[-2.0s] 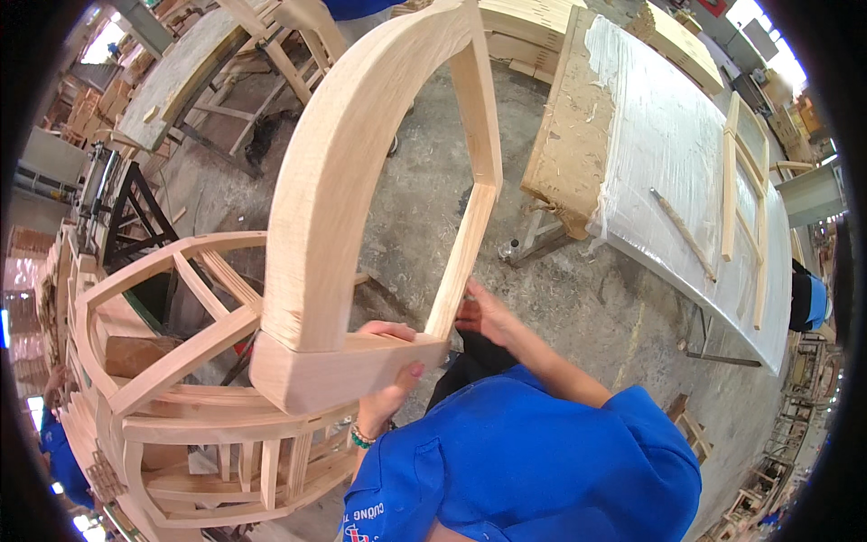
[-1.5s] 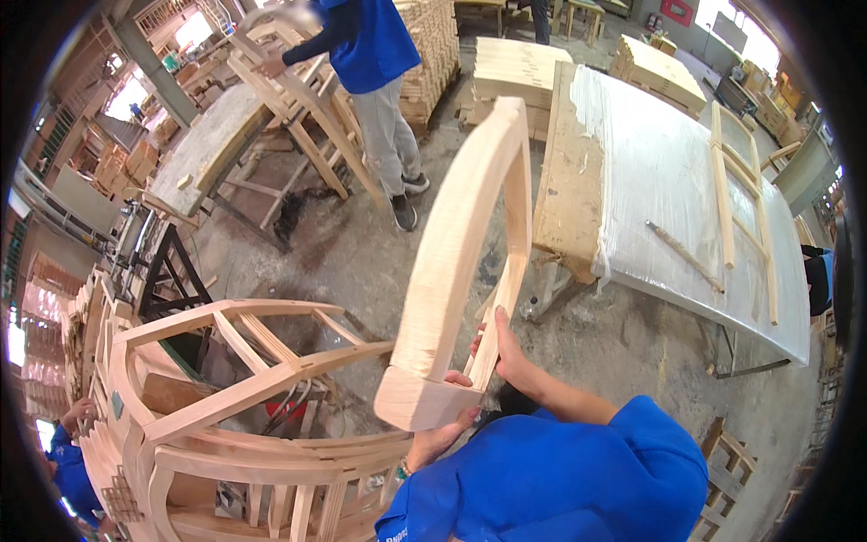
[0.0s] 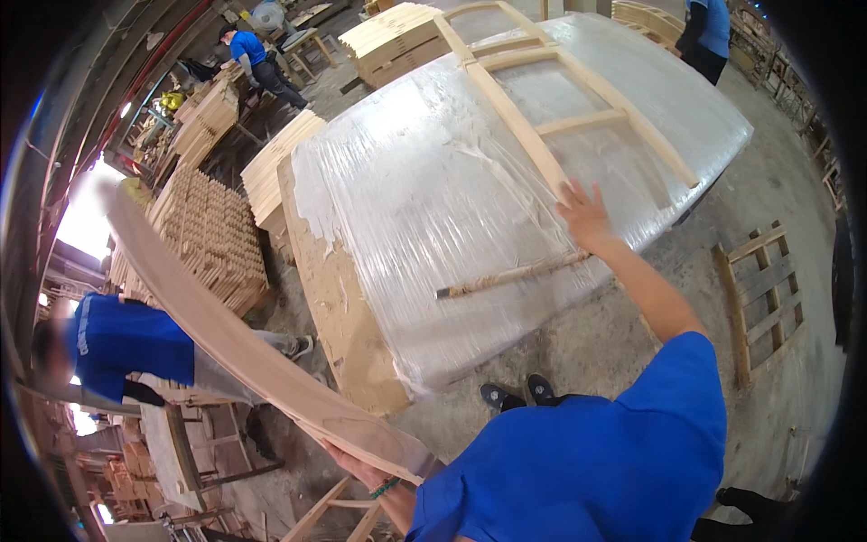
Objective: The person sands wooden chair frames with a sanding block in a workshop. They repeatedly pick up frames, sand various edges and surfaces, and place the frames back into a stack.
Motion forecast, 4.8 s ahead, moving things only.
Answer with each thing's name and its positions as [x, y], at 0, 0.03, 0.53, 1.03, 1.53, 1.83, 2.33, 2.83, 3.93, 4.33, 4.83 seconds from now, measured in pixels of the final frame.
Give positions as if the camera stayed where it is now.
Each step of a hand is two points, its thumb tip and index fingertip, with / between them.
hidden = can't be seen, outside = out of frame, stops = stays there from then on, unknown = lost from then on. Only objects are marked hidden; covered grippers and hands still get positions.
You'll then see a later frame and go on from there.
light wooden chair back frame: [271, 366] [272, 357] [335, 327] [387, 228] [379, 246] [379, 241] [380, 231] [399, 211] stops
long chisel with wrapped handle: [512, 276] [512, 276] [512, 274] [559, 244] [534, 255] [566, 273] [599, 308] [592, 297] [562, 263] [563, 254] [558, 264]
light wooden chair back frame: [531, 75] [530, 71] [589, 48] stops
left hand: [350, 441]/[331, 427] [346, 438]/[327, 424] [306, 338]/[317, 327] [381, 267]/[383, 258] [442, 464]/[402, 452] [463, 447]/[439, 443] [541, 341]/[522, 346] [513, 316]/[527, 325] [517, 316]/[536, 330] [518, 314]/[537, 328] [523, 311]/[538, 325]
right hand: [567, 215]/[557, 200] [576, 213]/[565, 199] [539, 282]/[538, 267] [592, 284]/[592, 274] [557, 273]/[546, 273] [573, 290]/[560, 282] [604, 300]/[581, 294] [587, 312]/[573, 285] [546, 261]/[529, 250] [543, 248]/[527, 240] [540, 256]/[525, 244]

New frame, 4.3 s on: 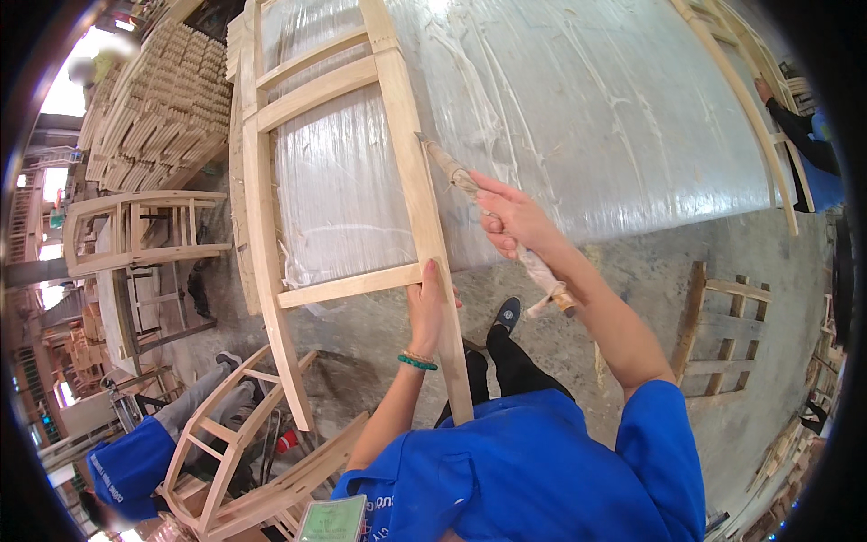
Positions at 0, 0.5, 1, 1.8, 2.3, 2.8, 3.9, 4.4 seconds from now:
light wooden chair back frame: [320, 98] [320, 101] [297, 149] [331, 136] [328, 137] [331, 131] [326, 135] [333, 129]
long chisel with wrapped handle: [496, 220] [486, 224] [512, 248] [421, 184] [419, 185] [400, 223] [397, 204] [431, 176]
left hand: [428, 260]/[449, 281] [434, 258]/[452, 277] [264, 370]/[268, 366] [228, 293]/[245, 297] stops
right hand: [480, 197]/[469, 177] [471, 205]/[466, 180] [547, 261]/[510, 239] [449, 157]/[405, 191] [445, 159]/[406, 192] [420, 215]/[386, 235] [414, 201]/[383, 220] [453, 164]/[421, 183]

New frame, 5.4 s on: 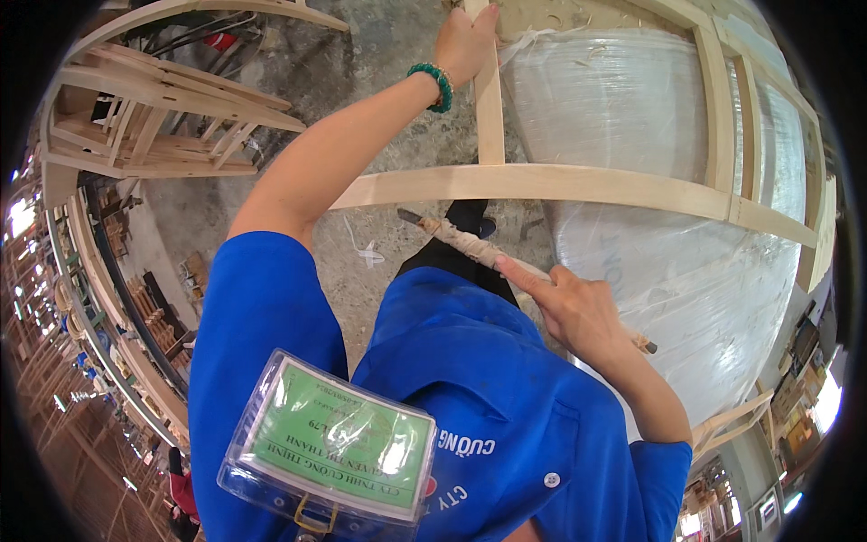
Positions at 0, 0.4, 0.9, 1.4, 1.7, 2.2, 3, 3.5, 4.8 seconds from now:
light wooden chair back frame: [715, 108] [715, 111] [716, 114] [714, 111] [713, 109] [726, 123] [722, 102] [721, 120] [723, 141]
long chisel with wrapped handle: [526, 274] [515, 271] [489, 265] [546, 261] [540, 259] [475, 247] [562, 189] [535, 225] [529, 221]
left hand: [498, 4]/[489, 26] [498, 5]/[479, 22] [503, 6]/[489, 27] [500, 6]/[491, 26] [499, 5]/[492, 27] [507, 5]/[492, 27] [475, 68]/[467, 47] [475, 154]/[474, 112] [472, 157]/[473, 119]
right hand: [548, 295]/[504, 261] [536, 292]/[498, 257] [495, 276]/[447, 255] [567, 284]/[526, 248] [559, 279]/[520, 245] [477, 260]/[438, 234] [572, 198]/[558, 157] [555, 256]/[544, 220] [536, 247]/[532, 210]

